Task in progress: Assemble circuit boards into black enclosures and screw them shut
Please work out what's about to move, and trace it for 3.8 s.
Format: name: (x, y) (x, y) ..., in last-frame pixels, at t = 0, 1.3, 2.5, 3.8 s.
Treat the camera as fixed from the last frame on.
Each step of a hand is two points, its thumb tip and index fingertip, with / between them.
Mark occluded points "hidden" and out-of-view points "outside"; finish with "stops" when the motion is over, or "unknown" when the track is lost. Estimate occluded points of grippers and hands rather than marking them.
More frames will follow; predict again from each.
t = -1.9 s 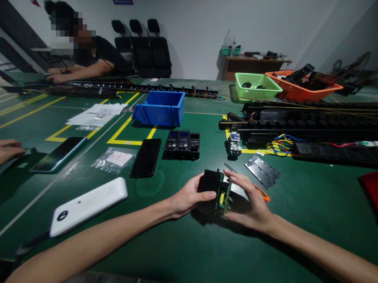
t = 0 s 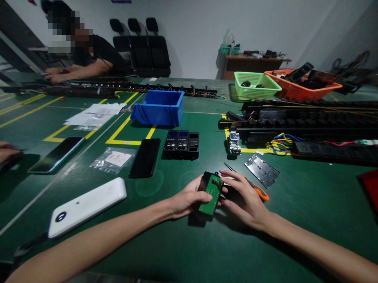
black plastic enclosure: (207, 189) (212, 188) (212, 189) (216, 195)
green circuit board: (211, 195) (221, 192) (220, 193) hidden
left hand: (215, 199)/(219, 181) (222, 204)/(220, 177) (219, 202)/(218, 177) (209, 205)/(217, 184)
right hand: (226, 202)/(221, 180) (223, 192)/(221, 170) (226, 191)/(221, 173) (225, 219)/(223, 175)

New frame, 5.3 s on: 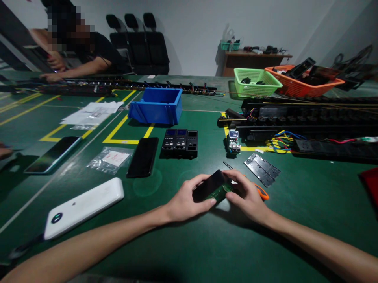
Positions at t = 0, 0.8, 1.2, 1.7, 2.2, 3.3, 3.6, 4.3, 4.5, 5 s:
black plastic enclosure: (210, 187) (210, 187) (210, 187) (210, 188) (211, 187) (216, 194) stops
left hand: (217, 203)/(218, 180) (216, 201)/(217, 176) (215, 199)/(217, 177) (217, 201)/(217, 180) (214, 197)/(212, 177) (219, 205)/(217, 175) (220, 204)/(216, 176) (218, 204)/(214, 176) stops

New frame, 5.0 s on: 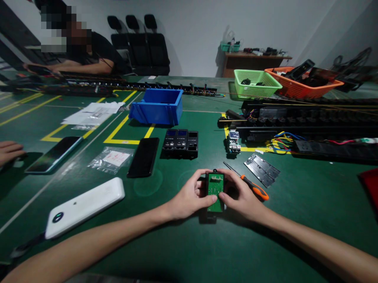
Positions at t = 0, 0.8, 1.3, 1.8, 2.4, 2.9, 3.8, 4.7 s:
right hand: (219, 194)/(217, 173) (219, 194)/(216, 174) (219, 193)/(216, 173) (219, 193)/(216, 173) (219, 193)/(217, 174) (219, 193)/(217, 173) (220, 190)/(218, 175) (222, 187)/(220, 176)

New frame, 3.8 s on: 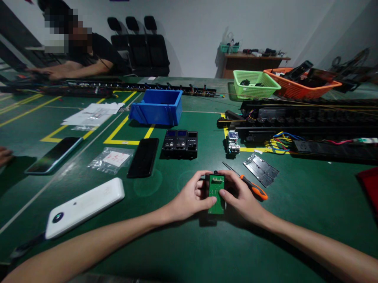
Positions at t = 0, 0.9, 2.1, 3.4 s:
right hand: (219, 190)/(217, 175) (221, 187)/(219, 176) (223, 187)/(222, 180) (224, 186)/(220, 173)

